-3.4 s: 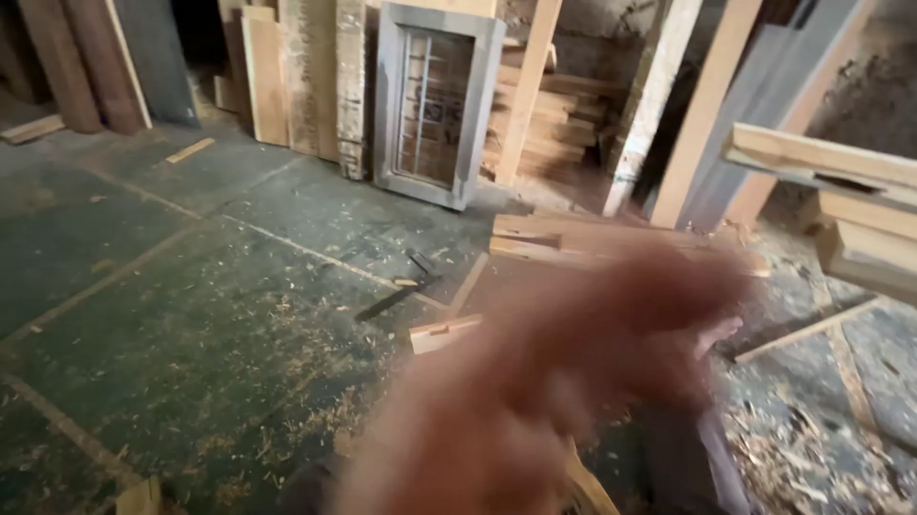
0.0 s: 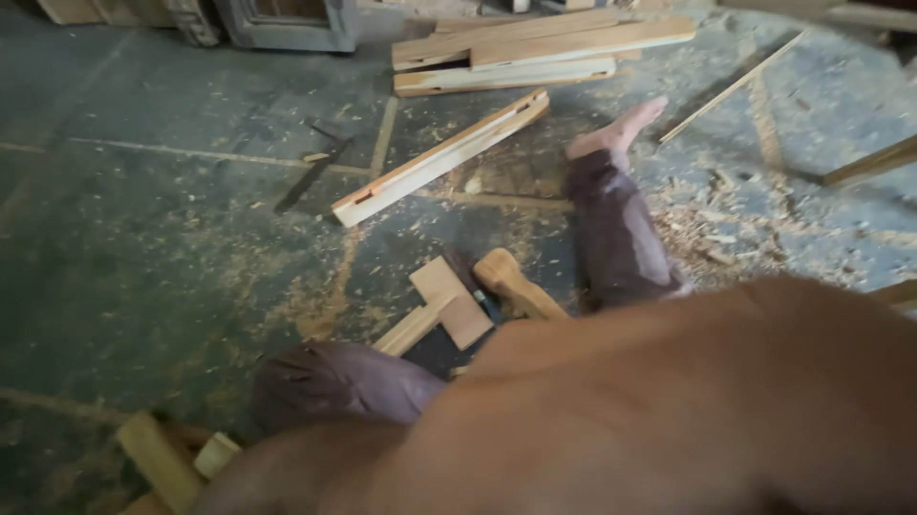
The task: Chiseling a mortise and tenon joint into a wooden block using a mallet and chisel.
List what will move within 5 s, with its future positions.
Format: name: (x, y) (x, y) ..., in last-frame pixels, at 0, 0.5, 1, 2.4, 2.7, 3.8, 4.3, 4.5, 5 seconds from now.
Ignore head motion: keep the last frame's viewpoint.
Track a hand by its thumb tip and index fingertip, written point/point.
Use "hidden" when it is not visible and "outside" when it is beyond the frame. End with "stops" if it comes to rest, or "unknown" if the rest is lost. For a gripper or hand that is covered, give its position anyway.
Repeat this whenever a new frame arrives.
wooden mallet: (527, 293) (527, 293) (527, 293) (527, 293) (527, 293) (514, 268) (417, 187) (446, 147) (480, 228)
chisel with dark wooden handle: (476, 290) (476, 290) (476, 290) (443, 297) (340, 257) (361, 264) (377, 273) (387, 273) (377, 264)

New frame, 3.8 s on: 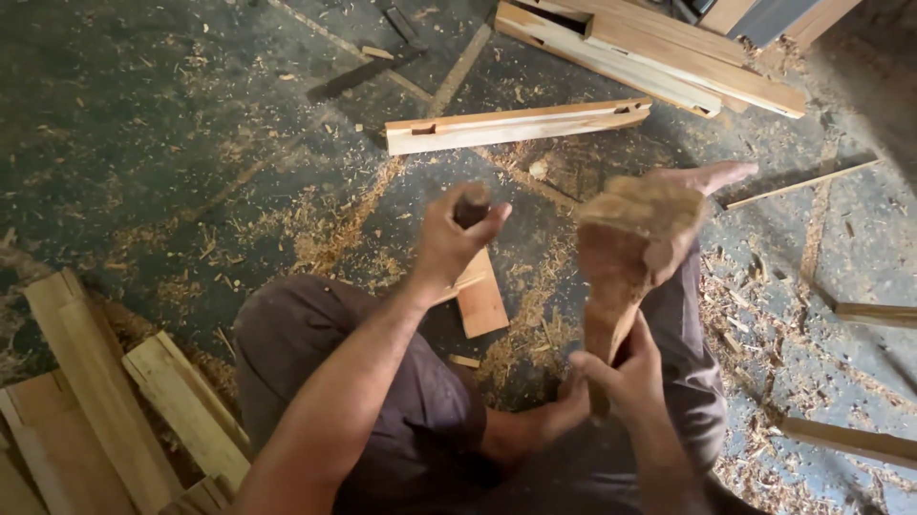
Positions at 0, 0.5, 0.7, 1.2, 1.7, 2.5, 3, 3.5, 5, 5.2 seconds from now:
wooden mallet: (619, 279) (809, 251) (752, 164) (635, 238) (577, 248) (605, 274) (770, 224) (763, 209) (606, 240) (855, 264)
chisel with dark wooden handle: (467, 222) (474, 235) (482, 238) (477, 224) (510, 236) (466, 221) (469, 227) (473, 237) (521, 236) (532, 234)
left hand: (505, 211)/(491, 217) (514, 230)/(495, 234) (524, 232)/(509, 234) (520, 223)/(504, 223) (540, 242)/(530, 225) (505, 221)/(482, 226) (509, 233)/(493, 236) (508, 238)/(486, 243) (548, 244)/(541, 229) (559, 247)/(545, 230)
right hand: (575, 354)/(603, 307) (698, 305)/(709, 240) (621, 287)/(644, 253) (615, 336)/(634, 308) (581, 315)/(607, 310) (603, 333)/(605, 332) (695, 339)/(671, 286) (634, 291)/(636, 271) (611, 317)/(622, 313) (657, 307)/(652, 287)

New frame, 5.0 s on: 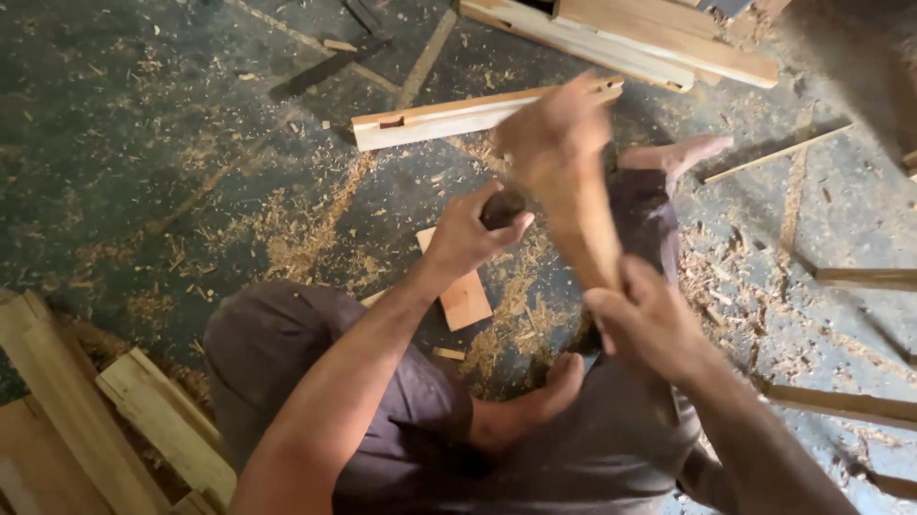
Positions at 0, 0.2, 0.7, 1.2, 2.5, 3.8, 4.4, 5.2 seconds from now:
wooden mallet: (583, 215) (829, 225) (788, 198) (761, 189) (589, 237) (753, 182) (622, 225) (566, 364)
chisel with dark wooden handle: (497, 215) (510, 212) (514, 207) (515, 206) (427, 201) (444, 220) (417, 228) (368, 219)
left hand: (528, 222)/(520, 207) (539, 225)/(524, 208) (542, 221)/(523, 203) (540, 223)/(522, 203) (463, 195)/(441, 204) (479, 220)/(455, 228) (456, 226)/(439, 233) (408, 209)/(403, 221)
right hand: (593, 292)/(604, 287) (637, 279)/(632, 260) (695, 269)/(668, 246) (689, 263)/(658, 250) (586, 330)/(579, 298) (619, 310)/(607, 291) (559, 351)/(563, 299) (730, 288)/(743, 302)

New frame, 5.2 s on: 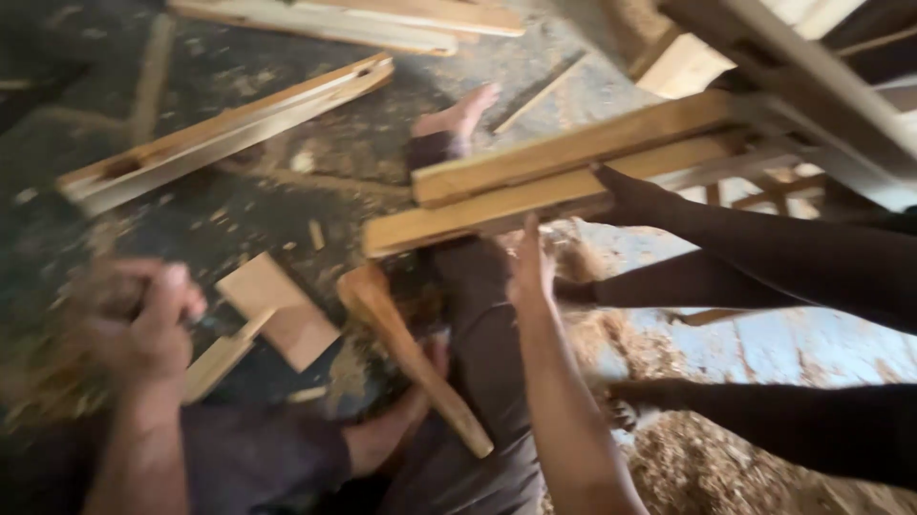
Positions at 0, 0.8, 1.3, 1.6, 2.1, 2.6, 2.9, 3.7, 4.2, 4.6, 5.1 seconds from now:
wooden mallet: (405, 351) (405, 351) (405, 351) (405, 351) (405, 351) (405, 351) (405, 351) (420, 185) (278, 258) (425, 241) (467, 194)
chisel with dark wooden handle: (122, 300) (163, 306) (177, 308) (172, 315) (160, 321) (178, 326) (166, 296) (192, 279) (214, 287) (230, 222) (289, 203)
right hand: (532, 221)/(550, 227) (477, 285)/(509, 260) (475, 289)/(508, 265) (474, 289)/(506, 266) (476, 289)/(505, 266) (483, 293)/(510, 270) (449, 339)/(458, 308) (418, 320)/(410, 258) (355, 307)/(336, 237) (421, 327)/(426, 276) (447, 256)/(452, 235)

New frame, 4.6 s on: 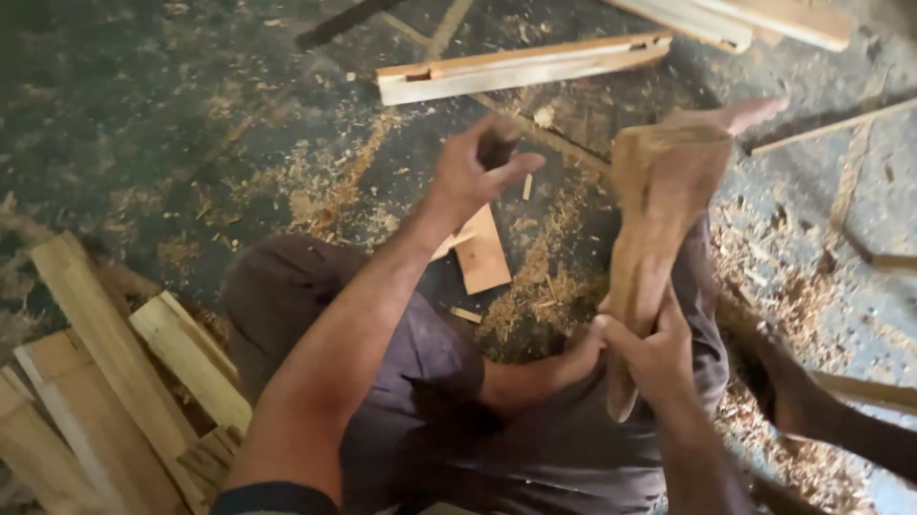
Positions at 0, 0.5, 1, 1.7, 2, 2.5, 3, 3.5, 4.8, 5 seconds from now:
wooden mallet: (649, 243) (720, 219) (659, 190) (608, 204) (648, 213) (621, 198) (626, 201) (585, 171) (597, 290) (597, 290)
chisel with dark wooden handle: (493, 152) (537, 154) (549, 168) (549, 172) (555, 175) (549, 172) (464, 131) (437, 166) (500, 258) (506, 255)
left hand: (536, 167)/(515, 149) (563, 175)/(540, 148) (574, 186)/(553, 160) (575, 189)/(553, 166) (580, 189)/(561, 160) (573, 185)/(557, 159) (506, 137)/(483, 145) (478, 169)/(461, 170) (440, 257)/(416, 215) (430, 256)/(414, 219)
right hand: (602, 319)/(628, 276) (665, 267)/(680, 249) (627, 251)/(679, 206) (616, 266)/(665, 205) (631, 255)/(678, 215) (616, 264)/(666, 202) (615, 275)/(667, 208) (592, 261)/(651, 170) (485, 290)/(482, 289) (493, 290)/(489, 290)

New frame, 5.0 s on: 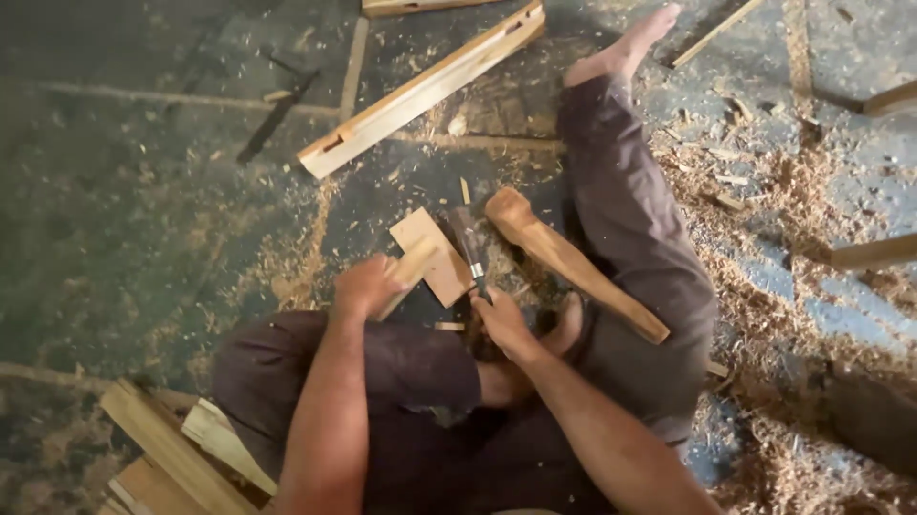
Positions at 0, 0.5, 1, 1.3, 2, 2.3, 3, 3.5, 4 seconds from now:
wooden mallet: (569, 262) (569, 262) (569, 262) (569, 262) (557, 241) (541, 237) (468, 188) (638, 165) (629, 99)
chisel with dark wooden handle: (473, 260) (484, 255) (481, 259) (455, 260) (347, 212) (353, 212) (391, 225) (425, 194) (435, 190)
pale wooden rail with tenon: (401, 276) (407, 267) (413, 276) (389, 296) stops
left hand: (406, 288)/(383, 260) (400, 286)/(389, 251) (404, 297)/(400, 280) (423, 248)/(408, 231) (365, 182)/(363, 194) (377, 186)/(368, 203) (414, 214)/(408, 208) (447, 192)/(433, 180) (457, 192)/(442, 183)
right hand: (472, 297)/(470, 298) (479, 292)/(478, 296) (480, 295)/(476, 294) (463, 297)/(463, 288) (562, 290)/(579, 241) (542, 289)/(559, 234) (496, 256)/(492, 177) (588, 106)/(581, 119) (550, 157)/(560, 147)

